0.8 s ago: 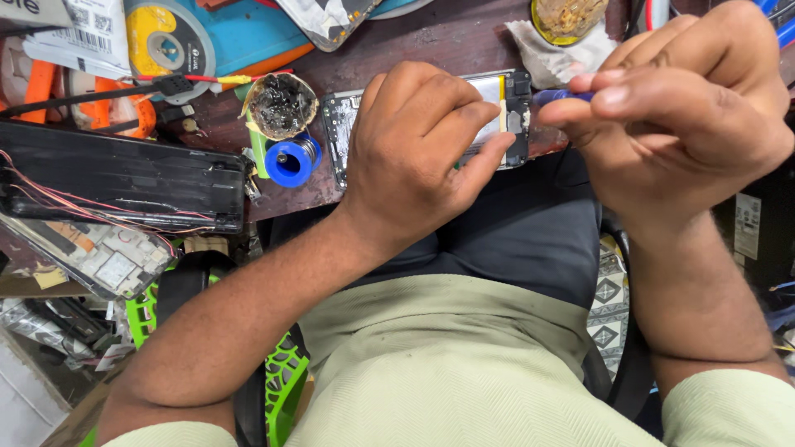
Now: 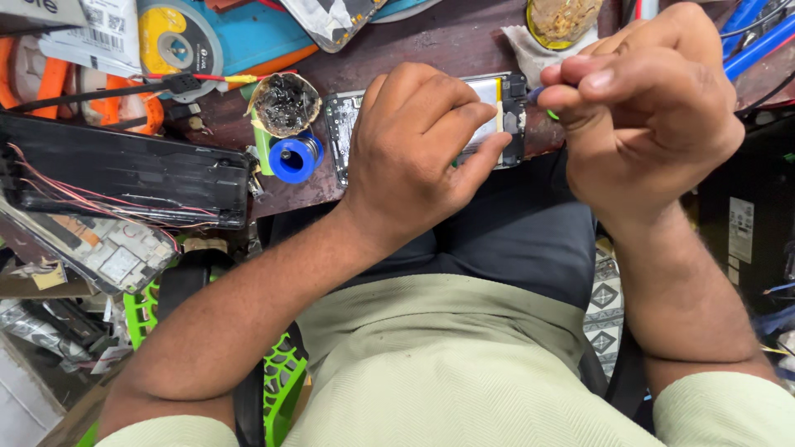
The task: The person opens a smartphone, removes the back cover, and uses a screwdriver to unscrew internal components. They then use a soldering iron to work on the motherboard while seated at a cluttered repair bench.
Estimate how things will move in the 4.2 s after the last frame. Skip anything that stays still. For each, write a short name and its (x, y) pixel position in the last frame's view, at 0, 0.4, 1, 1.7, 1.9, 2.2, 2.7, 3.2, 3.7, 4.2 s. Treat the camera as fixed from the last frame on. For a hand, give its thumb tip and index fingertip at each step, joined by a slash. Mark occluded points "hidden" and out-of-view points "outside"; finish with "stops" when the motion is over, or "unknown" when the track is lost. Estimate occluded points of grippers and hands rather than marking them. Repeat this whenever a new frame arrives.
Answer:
opened smartphone: (426, 129) (426, 129) (424, 130) (426, 129) (431, 128) (426, 131) (436, 108) (459, 106) (417, 115) (419, 127)
blue precision screwdriver: (547, 96) (568, 96) (698, 72) (561, 33) (604, 0) (590, 6) (559, 91) (525, 72) (503, 50) (496, 36)
crumpled white tissue: (537, 57) (537, 57) (537, 57) (542, 62) (572, 33) (554, 26) (591, 24) stops
round yellow tin of brown flux: (563, 17) (563, 17) (563, 17) (563, 17) outside outside outside stops
left hand: (501, 144)/(489, 118) (498, 143)/(489, 116) (506, 164)/(495, 118) (509, 167)/(499, 115) (512, 165)/(500, 98) (495, 167)/(491, 116) (524, 154)/(485, 106) (499, 166)/(434, 50) (395, 75)/(391, 39) (413, 78)/(409, 36)
right hand: (549, 80)/(596, 73) (538, 94)/(592, 74) (608, 80)/(736, 37) (540, 90)/(544, 61) (584, 51)/(567, 26) (572, 55)/(564, 46) (513, 156)/(531, 106) (501, 138)/(510, 105) (476, 72)/(462, 67) (467, 64)/(456, 59)

